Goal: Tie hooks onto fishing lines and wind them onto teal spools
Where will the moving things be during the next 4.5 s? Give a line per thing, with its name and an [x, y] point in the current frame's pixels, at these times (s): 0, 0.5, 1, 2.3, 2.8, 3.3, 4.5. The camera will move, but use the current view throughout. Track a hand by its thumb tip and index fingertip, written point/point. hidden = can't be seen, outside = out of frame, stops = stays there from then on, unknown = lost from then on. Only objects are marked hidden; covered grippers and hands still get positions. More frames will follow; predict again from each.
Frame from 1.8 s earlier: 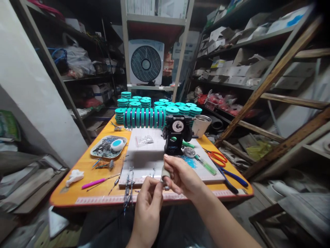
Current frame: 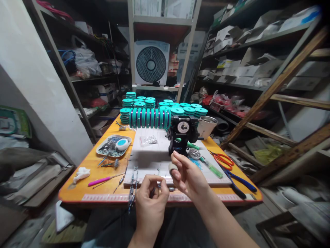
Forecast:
fishing line rig with sinker: [160, 184] [165, 178] [161, 184] hidden [164, 194] hidden hidden
left hand: [164, 182]/[162, 184] [166, 180]/[165, 177] [164, 180]/[165, 187] unknown
right hand: [173, 152]/[177, 166] [174, 151]/[179, 166] [174, 153]/[179, 167] [168, 197]/[166, 198] [183, 196]/[178, 199] [156, 102]/[155, 108] [158, 102]/[154, 112]

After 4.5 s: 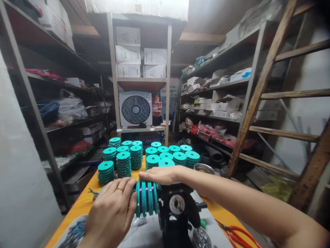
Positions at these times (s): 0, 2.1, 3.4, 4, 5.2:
row of teal spools: [133, 197] [130, 196] [132, 197] [128, 203] [128, 202]
left hand: [135, 195]/[136, 182] [136, 191]/[136, 180] [133, 185]/[133, 181] [132, 175]/[135, 176] [137, 177]/[133, 188]
right hand: [139, 176]/[137, 181] [200, 211]/[198, 212] [146, 175]/[138, 173] [139, 178]/[146, 188] [149, 177]/[143, 176]

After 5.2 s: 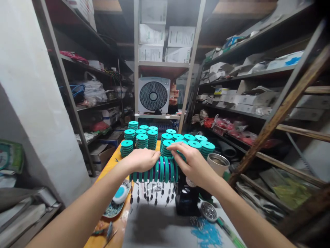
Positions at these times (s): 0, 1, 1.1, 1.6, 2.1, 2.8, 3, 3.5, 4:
left hand: [161, 152]/[155, 161] [159, 152]/[156, 161] [159, 152]/[156, 161] [160, 152]/[155, 161] [161, 152]/[154, 160] [161, 151]/[157, 160] [161, 152]/[158, 159] [159, 152]/[157, 159] [158, 150]/[158, 154]
right hand: [174, 153]/[168, 152] [176, 182]/[177, 178] [176, 182]/[176, 179] [175, 182]/[173, 175] [176, 179]/[172, 176] [177, 181]/[177, 182] [182, 184]/[179, 180] [179, 179]/[174, 174] [161, 186]/[156, 180]

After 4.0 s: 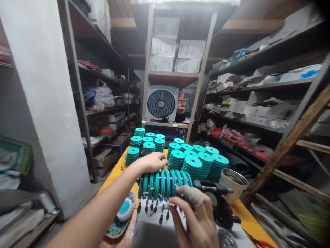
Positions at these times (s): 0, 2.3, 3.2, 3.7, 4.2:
row of teal spools: [164, 185] [167, 187] [171, 186] [173, 185] [175, 187]
left hand: [170, 162]/[168, 165] [165, 167]/[166, 174] [167, 183]/[173, 174] [174, 181]/[171, 179] [173, 178]/[182, 176]
right hand: [176, 206]/[171, 199] [193, 215]/[189, 191] [193, 179]/[179, 171] [235, 216]/[225, 188] outside

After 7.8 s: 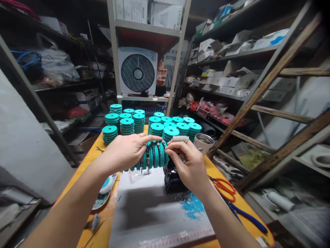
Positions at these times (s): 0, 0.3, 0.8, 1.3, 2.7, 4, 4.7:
right hand: [170, 150]/[167, 150] [173, 153]/[170, 154] [173, 158]/[171, 157] [173, 166]/[168, 161] [182, 203]/[180, 207] [166, 151]/[164, 150] [165, 152]/[163, 151]

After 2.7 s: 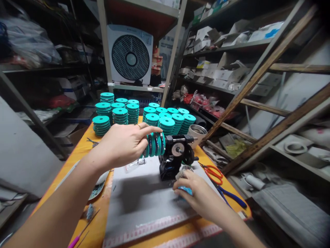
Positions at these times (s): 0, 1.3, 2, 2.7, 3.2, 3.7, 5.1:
left hand: [144, 138]/[160, 131] [144, 133]/[153, 130] [144, 133]/[152, 131] [143, 134]/[152, 131] [144, 135]/[153, 132] [144, 135]/[151, 131] [143, 134]/[149, 131]
right hand: [177, 189]/[175, 192] [164, 139]/[162, 138] [162, 140]/[161, 139] [163, 152]/[158, 147] [167, 164]/[159, 155] [173, 182]/[170, 184] [176, 185]/[173, 188]

